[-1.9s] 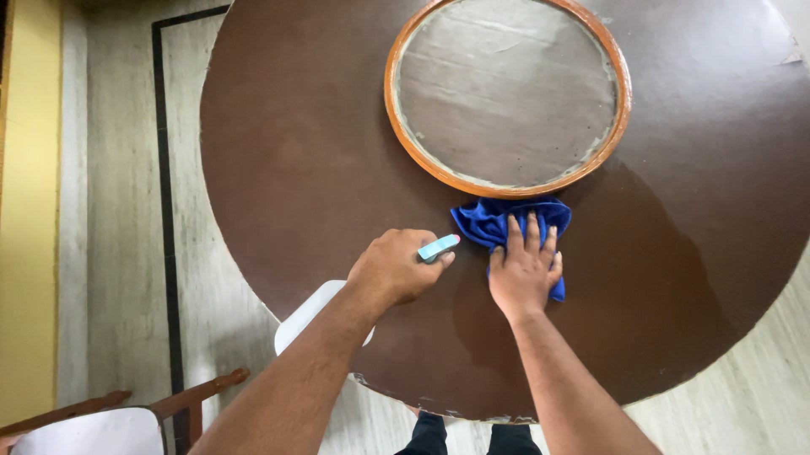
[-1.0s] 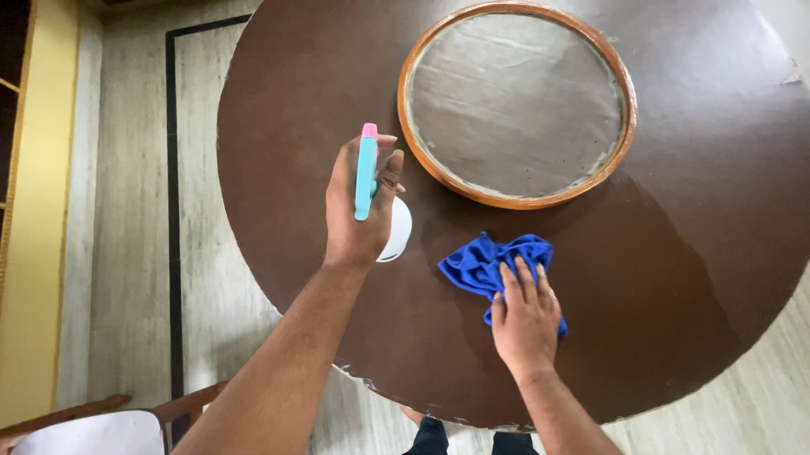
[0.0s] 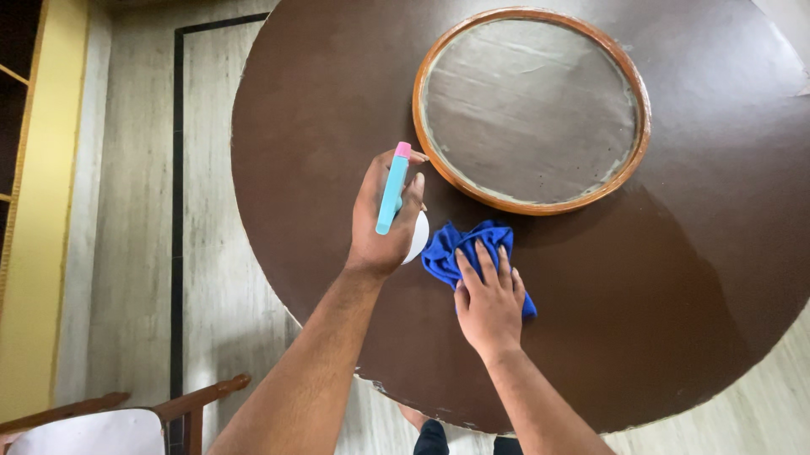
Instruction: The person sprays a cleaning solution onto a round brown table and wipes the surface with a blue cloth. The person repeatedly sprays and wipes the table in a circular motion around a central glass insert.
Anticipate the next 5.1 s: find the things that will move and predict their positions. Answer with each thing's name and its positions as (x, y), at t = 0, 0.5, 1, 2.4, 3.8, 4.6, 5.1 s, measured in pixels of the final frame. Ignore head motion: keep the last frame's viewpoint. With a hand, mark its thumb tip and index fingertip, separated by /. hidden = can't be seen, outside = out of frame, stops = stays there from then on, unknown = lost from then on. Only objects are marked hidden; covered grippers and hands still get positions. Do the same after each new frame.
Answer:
white spray bottle with blue and pink nozzle: (399, 215) (397, 216) (398, 223) (380, 218) (370, 217) (362, 218) (283, 260)
blue cloth: (472, 255) (492, 281) (510, 251) (448, 270) (483, 300) (474, 244) (508, 255)
left hand: (419, 181)/(417, 160) (415, 183)/(413, 162) (424, 191)/(413, 167) (399, 183)/(398, 160) (394, 189)/(397, 165) (399, 188)/(407, 170) (394, 297)/(385, 287)
right hand: (462, 284)/(460, 253) (494, 307)/(495, 279) (505, 272)/(511, 239) (435, 298)/(439, 266) (460, 322)/(485, 295) (467, 259)/(482, 228) (500, 277)/(517, 249)

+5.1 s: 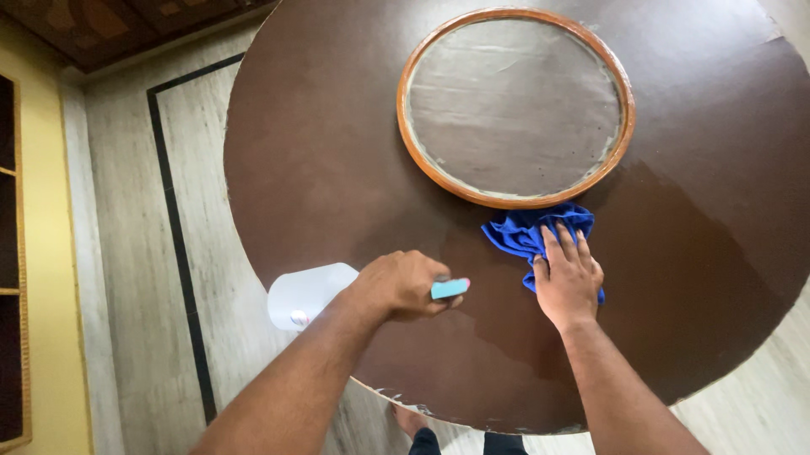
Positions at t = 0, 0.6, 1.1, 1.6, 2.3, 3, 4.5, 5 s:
white spray bottle with blue and pink nozzle: (339, 292) (354, 294) (421, 224) stops
blue cloth: (540, 235) (543, 236) (536, 241) (496, 281) (552, 294) (514, 294) (540, 329) (487, 323)
left hand: (458, 301)/(442, 294) (448, 349)/(437, 342) (455, 186)/(454, 177) (443, 178)/(443, 167) (436, 181)/(442, 169) (434, 186)/(438, 167) (432, 194)/(436, 167) (433, 195)/(438, 168)
right hand: (538, 258)/(547, 228) (538, 258)/(547, 228) (525, 264)/(537, 231) (495, 311)/(496, 279) (552, 325)/(558, 293) (506, 327)/(514, 293) (523, 358)/(541, 329) (473, 360)/(484, 325)

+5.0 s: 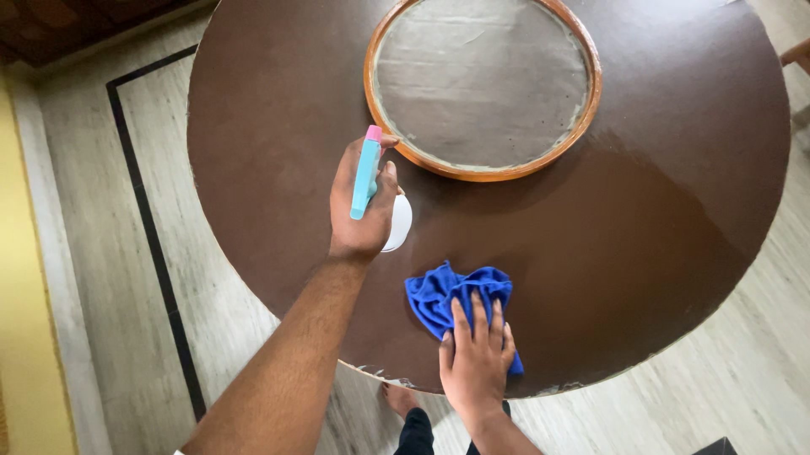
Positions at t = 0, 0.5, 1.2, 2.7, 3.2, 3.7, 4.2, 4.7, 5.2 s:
white spray bottle with blue and pink nozzle: (378, 200) (379, 200) (382, 197) (370, 203) (358, 206) (365, 203) (377, 199) (367, 199) (286, 227)
blue cloth: (459, 300) (460, 339) (501, 273) (485, 266) (475, 228) (459, 216) (452, 249) (494, 232) (485, 218)
left hand: (389, 170)/(392, 142) (392, 168)/(392, 141) (393, 166)/(393, 139) (382, 174)/(388, 145) (368, 175)/(373, 145) (374, 175)/(379, 144) (387, 173)/(387, 141) (384, 169)/(383, 136) (358, 189)/(362, 171)
right hand: (448, 336)/(457, 302) (468, 370)/(459, 341) (509, 297)/(504, 271) (485, 293)/(491, 262) (470, 252)/(480, 219) (453, 240)/(458, 208) (457, 278)/(454, 247) (493, 257)/(502, 226) (476, 238)/(486, 210)

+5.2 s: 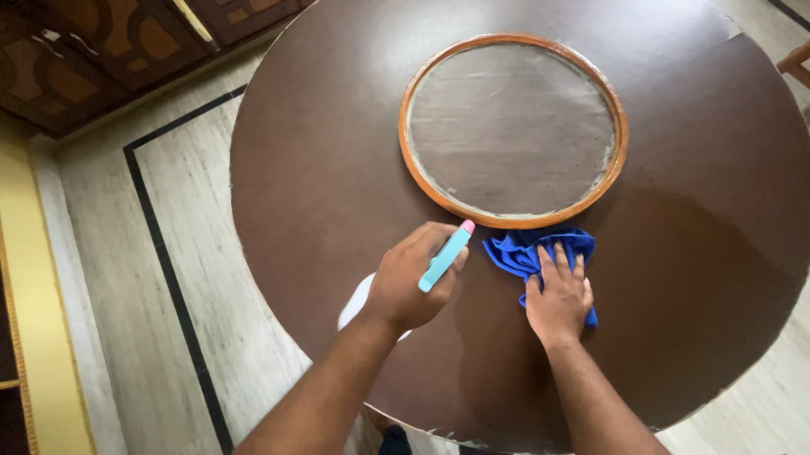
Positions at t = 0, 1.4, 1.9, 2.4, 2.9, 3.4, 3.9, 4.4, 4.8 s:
white spray bottle with blue and pink nozzle: (395, 291) (339, 295) (391, 238) (395, 234) (394, 237) stops
blue cloth: (542, 258) (546, 265) (546, 267) (531, 264) (480, 272) (496, 289) (489, 267) (470, 303) (501, 312)
left hand: (463, 251)/(463, 234) (394, 350)/(416, 333) (430, 207)/(417, 189) (424, 210)/(414, 183) (424, 216)/(414, 189) stops
right hand: (535, 277)/(542, 249) (536, 284)/(549, 256) (533, 285)/(547, 257) (500, 276)/(525, 249) (469, 301)/(475, 268) (497, 315)/(499, 284) (479, 291)/(486, 258) (472, 336)/(470, 305) (501, 343)/(505, 311)

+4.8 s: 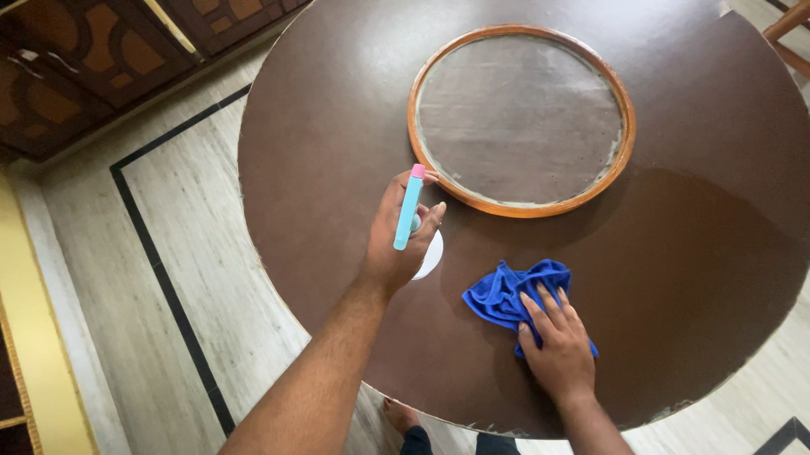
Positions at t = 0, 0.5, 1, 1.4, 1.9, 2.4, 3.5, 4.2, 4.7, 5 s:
blue cloth: (520, 294) (528, 323) (510, 291) (511, 252) (491, 279) (483, 342) (499, 253) (501, 272) (494, 315) (475, 340)
right hand: (523, 325)/(524, 293) (512, 351)/(532, 322) (486, 316)/(508, 288) (494, 272)/(509, 242) (476, 309)/(488, 276) (481, 377)/(485, 344) (495, 276)/(500, 244) (492, 302)/(502, 269) (482, 346)/(496, 313) (474, 376)/(477, 342)

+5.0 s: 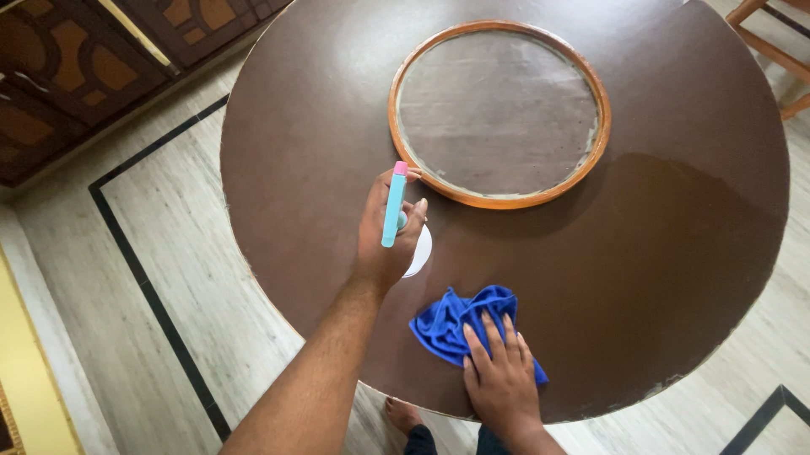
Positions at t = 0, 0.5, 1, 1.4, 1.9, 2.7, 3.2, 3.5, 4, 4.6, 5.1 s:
white spray bottle with blue and pink nozzle: (404, 229) (404, 229) (405, 229) (406, 229) (406, 231) (405, 231) (427, 218) (449, 215) (525, 200) (572, 193) (571, 192)
blue cloth: (466, 325) (497, 359) (507, 306) (468, 331) (491, 382) (553, 268) (568, 221) (575, 212) (615, 229) (627, 246) (594, 209)
left hand: (424, 205)/(415, 177) (424, 206)/(414, 179) (427, 209)/(418, 179) (427, 207)/(419, 179) (426, 211)/(419, 181) (423, 210)/(415, 181) (440, 198)/(429, 168) (457, 196)/(445, 167) (533, 181)/(532, 149) (584, 173)/(583, 146) (582, 175)/(581, 148)
right hand: (468, 360)/(468, 327) (510, 389)/(496, 360) (512, 333)/(501, 303) (474, 362)/(458, 334) (497, 413)/(482, 389) (558, 292)/(552, 263) (568, 244)/(568, 214) (578, 234)/(580, 205) (620, 256)/(623, 226) (627, 272)/(626, 243) (595, 231)/(590, 201)

